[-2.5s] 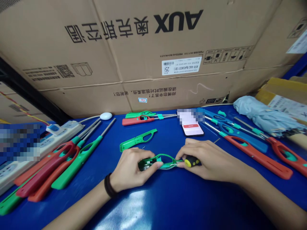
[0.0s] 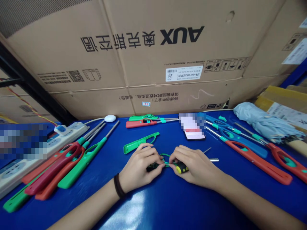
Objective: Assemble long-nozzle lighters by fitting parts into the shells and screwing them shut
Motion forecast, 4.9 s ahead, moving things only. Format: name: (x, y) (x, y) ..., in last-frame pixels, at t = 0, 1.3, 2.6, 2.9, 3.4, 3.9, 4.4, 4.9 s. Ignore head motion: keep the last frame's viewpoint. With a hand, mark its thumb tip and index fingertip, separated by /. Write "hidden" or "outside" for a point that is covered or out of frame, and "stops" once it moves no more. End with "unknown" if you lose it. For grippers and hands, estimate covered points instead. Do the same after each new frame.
green lighter shell cover: (141, 142) (144, 142) (155, 152) (153, 150) (156, 152) (158, 160) stops
black and yellow screwdriver: (185, 167) (190, 169) (196, 155) (196, 156) (195, 157) (195, 160) stops
left hand: (163, 164)/(163, 168) (144, 150)/(143, 150) (156, 164)/(153, 152) (150, 162)/(153, 150) (155, 164)/(153, 150) (158, 173)/(154, 158) (155, 175)/(152, 159) (149, 172)/(151, 161)
right hand: (174, 165)/(172, 165) (176, 165)/(170, 165) (182, 151)/(177, 148) (179, 153)/(175, 137) (179, 156)/(173, 150) (181, 162)/(178, 162) stops

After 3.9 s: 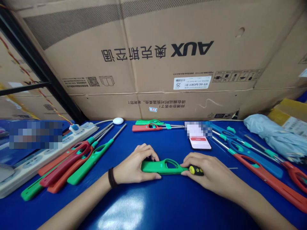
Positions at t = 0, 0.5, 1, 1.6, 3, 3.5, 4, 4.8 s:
green long-nozzle lighter body: (170, 171) (168, 171) (170, 171) (169, 171) (173, 166) (178, 174) (180, 175) (179, 173)
green lighter shell cover: (162, 166) (161, 167) (160, 167) (160, 167) (163, 162) (170, 172) (176, 173) (172, 170)
black and yellow screwdriver: (201, 171) (198, 172) (199, 171) (196, 172) (200, 171) (198, 179) (198, 181) (203, 176)
left hand: (161, 179)/(158, 164) (158, 181)/(156, 164) (152, 177)/(155, 166) (154, 179)/(154, 168) (150, 167)/(150, 161) (167, 178)/(164, 170) (178, 178)/(176, 172) (171, 179)/(172, 168)
right hand: (185, 171)/(182, 170) (184, 172)/(180, 170) (184, 172)/(181, 171) (184, 171)/(185, 176) (185, 169)/(181, 163) (184, 174)/(179, 169) (187, 175)/(181, 174) (188, 174)/(186, 173)

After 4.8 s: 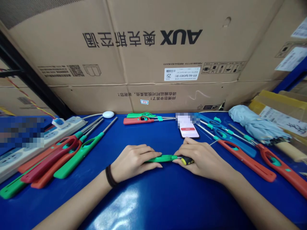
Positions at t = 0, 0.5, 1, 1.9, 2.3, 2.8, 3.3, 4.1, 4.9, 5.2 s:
green long-nozzle lighter body: (169, 159) (169, 160) (169, 158) (151, 141) (154, 150) (157, 151) (158, 157) (158, 164) (163, 165) (172, 169)
green lighter shell cover: (162, 157) (164, 159) (164, 157) (147, 144) (149, 153) (151, 154) (153, 161) (153, 167) (157, 166) (161, 171)
black and yellow screwdriver: (190, 160) (185, 162) (186, 160) (186, 155) (185, 147) stops
left hand: (161, 166)/(163, 156) (162, 163)/(166, 157) (163, 162)/(166, 156) (146, 137)/(146, 145) (150, 143)/(150, 153) (151, 149)/(151, 152) (153, 150)/(154, 156) (153, 156)/(155, 160) (157, 160)/(158, 158) (150, 146)/(152, 146)
right hand: (177, 159)/(175, 159) (173, 163)/(170, 160) (175, 160)/(172, 157) (173, 159)/(176, 153) (180, 136)/(174, 117) (175, 133)/(180, 132) (170, 146)/(166, 143) (170, 155)/(168, 154) (180, 158)/(176, 152) (205, 155)/(208, 153)

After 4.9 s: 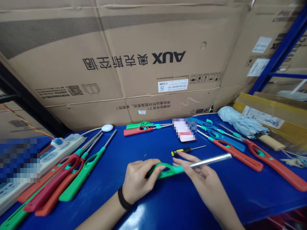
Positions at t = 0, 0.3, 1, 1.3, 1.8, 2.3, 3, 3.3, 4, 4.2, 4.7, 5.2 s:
green long-nozzle lighter body: (168, 171) (176, 173) (180, 174) (177, 174) (168, 166) (170, 163) stops
green lighter shell cover: (163, 172) (167, 177) (170, 175) (167, 177) (157, 170) hidden hidden hidden hidden hidden hidden hidden
small metal screw: (145, 155) (145, 156) (147, 158) (155, 165) (149, 157) (149, 159) (153, 159) (152, 160) (148, 157) (146, 158) (147, 155) (148, 158)
left hand: (162, 167)/(162, 165) (154, 154)/(155, 154) (149, 156)/(148, 158) (155, 163)/(156, 165) (148, 157)/(150, 158) (149, 160)/(150, 160) (149, 160)/(153, 161) (149, 163)/(152, 160) (147, 155)/(146, 157) (147, 156)/(145, 157) (145, 157)/(149, 154) (146, 158)/(149, 158)
right hand: (182, 161)/(178, 156) (203, 155)/(206, 154) (215, 162)/(218, 161) (201, 178)/(197, 168) (170, 169)/(167, 166) (177, 157)/(171, 159) (178, 156)/(175, 160) stops

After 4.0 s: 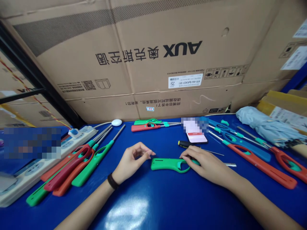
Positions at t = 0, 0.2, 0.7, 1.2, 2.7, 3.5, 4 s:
green long-nozzle lighter body: (178, 165) (178, 165) (178, 165) (179, 165) (181, 170) (182, 166) (182, 166)
left hand: (153, 152)/(151, 155) (152, 153)/(150, 154) (151, 155)/(155, 152) (151, 156)/(154, 156) (156, 157)/(155, 160) (156, 153)/(156, 151) (158, 159)/(159, 159)
right hand: (185, 158)/(182, 161) (185, 158)/(182, 161) (184, 158)/(181, 161) (185, 158)/(182, 161) (183, 182)/(179, 167) (183, 178)/(180, 163) (182, 177)/(179, 163)

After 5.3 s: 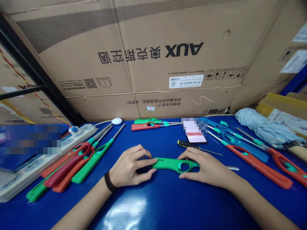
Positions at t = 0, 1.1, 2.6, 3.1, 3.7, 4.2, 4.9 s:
green long-nozzle lighter body: (180, 165) (184, 172) (205, 178) stops
black and yellow screwdriver: (195, 147) (188, 142) (187, 143) (187, 144) (188, 143) (187, 138) (186, 139)
small metal screw: (156, 159) (157, 160) hidden hidden (180, 165) stops
left hand: (154, 169)/(159, 162) (157, 167)/(163, 157) (177, 166)/(180, 167) (177, 165)/(180, 166) (180, 173)/(182, 166) stops
right hand: (181, 176)/(179, 163) (179, 142)/(179, 137) (184, 127)/(181, 130) (183, 127)/(180, 130) (185, 127)/(183, 129) (191, 126)/(189, 123) (190, 129)/(189, 125)

